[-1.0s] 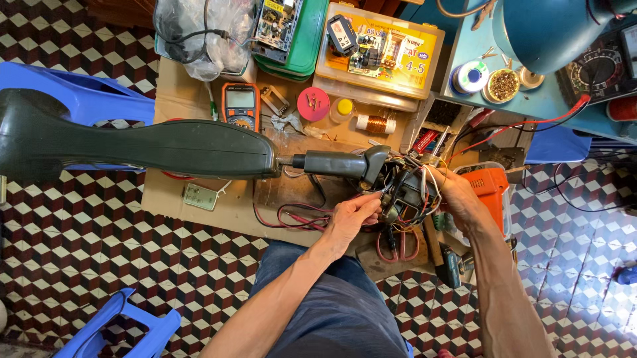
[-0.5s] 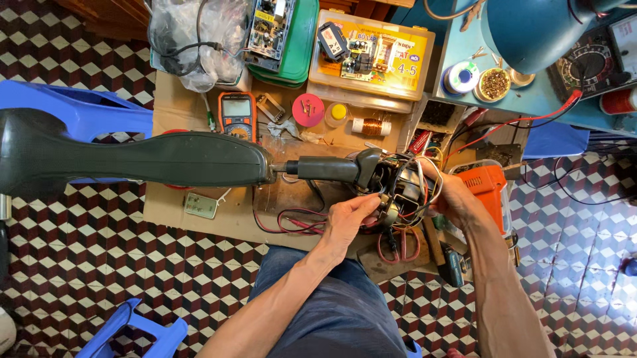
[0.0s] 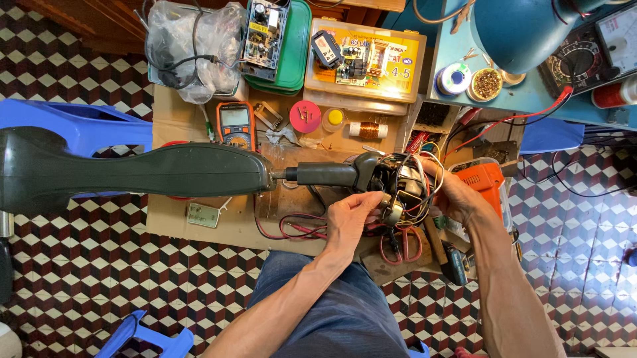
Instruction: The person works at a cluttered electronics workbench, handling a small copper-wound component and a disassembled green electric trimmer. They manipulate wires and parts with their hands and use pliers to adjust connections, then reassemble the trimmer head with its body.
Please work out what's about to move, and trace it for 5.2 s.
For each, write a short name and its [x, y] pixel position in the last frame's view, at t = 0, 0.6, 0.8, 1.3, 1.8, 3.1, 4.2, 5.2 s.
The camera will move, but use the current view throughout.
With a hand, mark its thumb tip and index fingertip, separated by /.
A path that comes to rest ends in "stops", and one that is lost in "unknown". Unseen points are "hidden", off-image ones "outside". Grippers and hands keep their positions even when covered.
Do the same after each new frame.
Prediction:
dark green appliance body with exposed motor: [237, 170] [235, 170] [233, 169] [232, 169] [241, 172] [246, 166] [264, 180] [243, 157]
orange soldering gun: [483, 185] [483, 185] [483, 185] [483, 185] [483, 185] [483, 185] [483, 185] outside
left hand: [377, 197]/[380, 195] [377, 195]/[383, 185] [378, 195]/[382, 183] [386, 204]/[386, 183] [418, 227]/[392, 187] [396, 216]/[377, 180] [391, 216]/[372, 183] [351, 194]/[332, 167]
right hand: [422, 158]/[415, 175] [424, 153]/[424, 183] [424, 151]/[416, 183] [423, 151]/[410, 182] [427, 155]/[410, 176] [437, 175]/[421, 163] [501, 232]/[497, 226] [629, 178]/[615, 180]

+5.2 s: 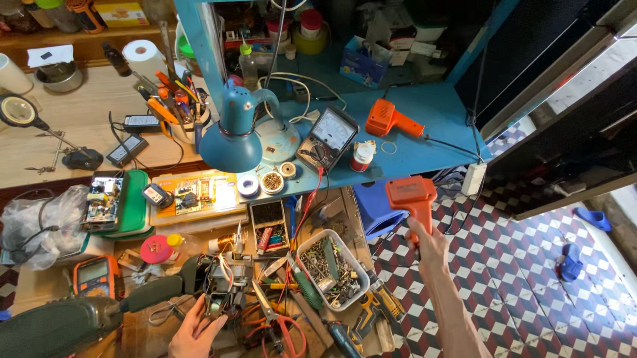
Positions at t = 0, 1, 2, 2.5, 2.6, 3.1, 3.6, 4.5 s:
dark green appliance body with exposed motor: [90, 318] [96, 315] [88, 317] [87, 317] [88, 317] [91, 318] [86, 313] [95, 304]
orange soldering gun: [413, 200] [403, 167] stops
flat dark green strip: [330, 259] [330, 259] [327, 261] [326, 266] [305, 287] [272, 309] stops
left hand: [220, 318]/[203, 298] [217, 325]/[200, 300] [214, 330]/[199, 304] [214, 327]/[199, 301] [215, 325]/[200, 299] [216, 325]/[199, 301] [213, 324]/[196, 300] [206, 327]/[190, 304]
right hand: [410, 222]/[410, 226] [367, 271]/[365, 269] [328, 273]/[337, 268] [325, 284]/[333, 282] [311, 303]/[318, 299] [325, 297]/[327, 291] [324, 293]/[326, 288] [336, 278]/[328, 281]

